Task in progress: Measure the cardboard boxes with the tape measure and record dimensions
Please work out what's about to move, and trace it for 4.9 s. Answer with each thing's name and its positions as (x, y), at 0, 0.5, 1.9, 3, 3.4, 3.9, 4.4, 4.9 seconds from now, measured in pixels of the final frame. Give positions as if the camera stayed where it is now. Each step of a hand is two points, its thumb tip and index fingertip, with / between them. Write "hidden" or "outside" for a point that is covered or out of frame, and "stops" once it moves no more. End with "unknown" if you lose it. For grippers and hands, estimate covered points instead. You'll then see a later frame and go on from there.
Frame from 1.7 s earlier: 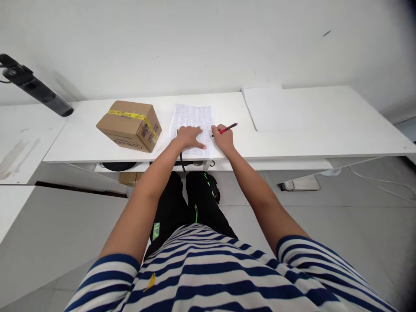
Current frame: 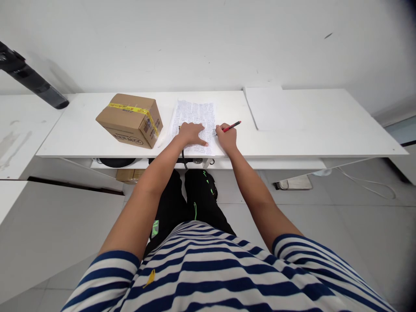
small cardboard box with yellow tape: (130, 120) (130, 120) (130, 120) (133, 129) (125, 129) (116, 138) stops
yellow tape measure: (180, 129) (180, 129) (147, 128) (165, 121) (156, 121) (150, 94) (134, 100) (166, 136)
red and black pen: (228, 128) (228, 128) (194, 151) stops
left hand: (209, 146)/(206, 130) (209, 145)/(206, 130) (128, 110)/(138, 133) (106, 106)/(101, 112) (105, 94)/(102, 106) (96, 133)/(95, 146) (126, 131)/(126, 144) (128, 128)/(126, 141)
right hand: (217, 126)/(222, 134) (217, 126)/(222, 134) (144, 142)/(143, 116) (161, 127)/(157, 110) (153, 129)/(150, 112) (159, 96)/(150, 87) (142, 101)/(131, 95) (166, 149)/(167, 133)

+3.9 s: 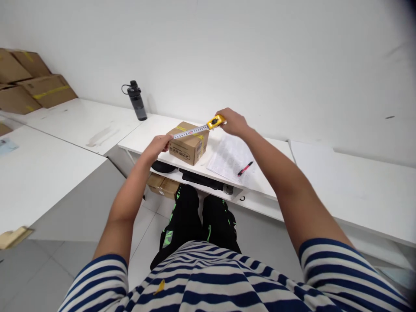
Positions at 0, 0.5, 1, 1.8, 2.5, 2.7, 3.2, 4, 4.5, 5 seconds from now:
small cardboard box with yellow tape: (189, 143) (189, 143) (189, 143) (190, 135) (203, 141) stops
yellow tape measure: (216, 121) (201, 123) (222, 152) (218, 204) (214, 120) (196, 122) (194, 119) (231, 134) (196, 116) (191, 122)
left hand: (172, 136)/(168, 144) (188, 141)/(183, 150) (199, 138)/(192, 147) (188, 134)/(182, 130) (191, 131)/(188, 140) (192, 128)/(191, 131) (188, 130)/(190, 128) (187, 128)/(189, 135) (186, 130)/(188, 135) (188, 131)/(191, 132)
right hand: (219, 124)/(214, 117) (204, 125)/(198, 119) (219, 161)/(222, 150) (217, 211)/(218, 199) (211, 121)/(211, 111) (197, 120)/(193, 114) (194, 124)/(189, 115) (230, 141)/(224, 133) (196, 121)/(191, 111) (189, 127)/(184, 121)

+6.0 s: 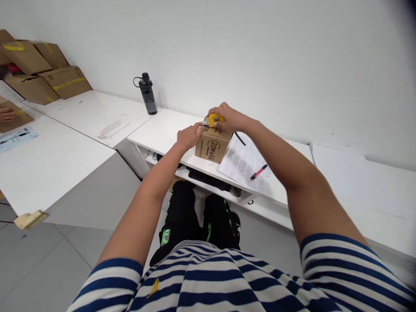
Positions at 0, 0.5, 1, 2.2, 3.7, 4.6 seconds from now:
yellow tape measure: (215, 120) (246, 127) (243, 122) (244, 231) (232, 199) (231, 198)
red and black pen: (259, 172) (259, 172) (259, 172) (259, 172) (300, 168) (303, 168)
left hand: (200, 127)/(201, 123) (200, 126)/(201, 122) (200, 125)/(202, 123) (247, 216)/(241, 217) (251, 198)/(253, 175) (251, 197)/(253, 175)
right hand: (213, 125)/(208, 117) (242, 133)/(238, 122) (237, 126)/(233, 116) (246, 228)/(250, 230) (278, 163)/(283, 173) (279, 164)/(281, 173)

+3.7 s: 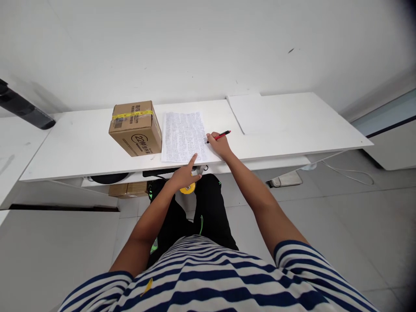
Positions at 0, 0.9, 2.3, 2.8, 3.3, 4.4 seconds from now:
yellow tape measure: (187, 186) (186, 186) (187, 186) (188, 190) (139, 169) (161, 116)
red and black pen: (219, 136) (220, 135) (221, 135) (191, 147) stops
left hand: (201, 176)/(195, 154) (200, 175)/(195, 154) (200, 175)/(194, 154) (202, 179)/(196, 158) (104, 157)/(119, 153) (115, 120)/(122, 136)
right hand: (207, 134)/(214, 142) (208, 135)/(213, 142) (209, 133)/(215, 141) (206, 138)/(205, 131) (131, 189)/(130, 152) (160, 122)/(154, 107)

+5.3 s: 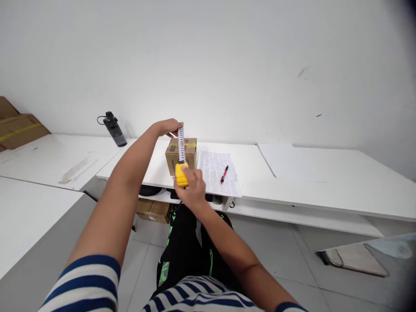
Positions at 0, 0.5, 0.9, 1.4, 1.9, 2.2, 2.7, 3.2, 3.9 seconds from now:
small cardboard box with yellow tape: (181, 155) (181, 155) (181, 155) (181, 155) (181, 155) (181, 155) (181, 155) (181, 155) (168, 151)
yellow tape measure: (182, 174) (178, 179) (175, 175) (177, 158) (179, 169) (176, 157) (176, 157) (197, 166) (217, 176)
left hand: (183, 123)/(180, 130) (187, 135)/(184, 137) (187, 135)/(184, 138) (188, 136)/(185, 138) (188, 136)/(185, 139) (188, 137)/(186, 138) (188, 135)/(186, 139) (181, 122)/(181, 129) (158, 145)/(157, 145)
right hand: (177, 179)/(179, 164) (174, 181)/(181, 168) (173, 178)/(174, 166) (176, 163)/(177, 151) (176, 171)/(176, 166) (176, 160)/(177, 148) (175, 161)/(177, 149) (189, 170)/(199, 159) (221, 177)/(221, 175)

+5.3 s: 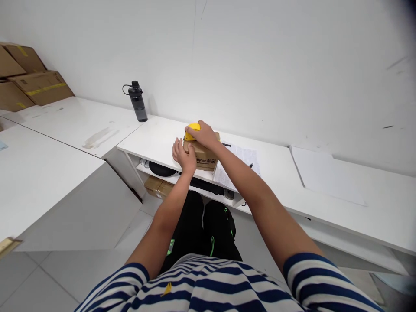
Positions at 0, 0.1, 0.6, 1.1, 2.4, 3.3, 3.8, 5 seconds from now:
small cardboard box with yellow tape: (203, 154) (203, 154) (205, 155) (206, 152) (205, 154) (209, 153) (210, 151) (223, 134)
yellow tape measure: (192, 132) (195, 131) (195, 131) (237, 144) (211, 135) (205, 131) (204, 130) (221, 114)
red and black pen: (250, 166) (250, 166) (250, 166) (250, 166) (250, 166) (250, 166) (274, 165) (295, 173)
left hand: (189, 145)/(182, 136) (189, 145)/(180, 133) (188, 145)/(187, 135) (192, 142)/(194, 137) (193, 143)/(194, 138) (195, 143)/(194, 127) (195, 143)/(195, 123) (216, 122)/(211, 113)
right hand: (186, 126)/(196, 131) (187, 126)/(198, 131) (189, 127)/(198, 131) (231, 139)/(242, 145) (204, 128)/(213, 134) (249, 146)/(245, 140) (272, 164)/(266, 160) (289, 164)/(280, 164)

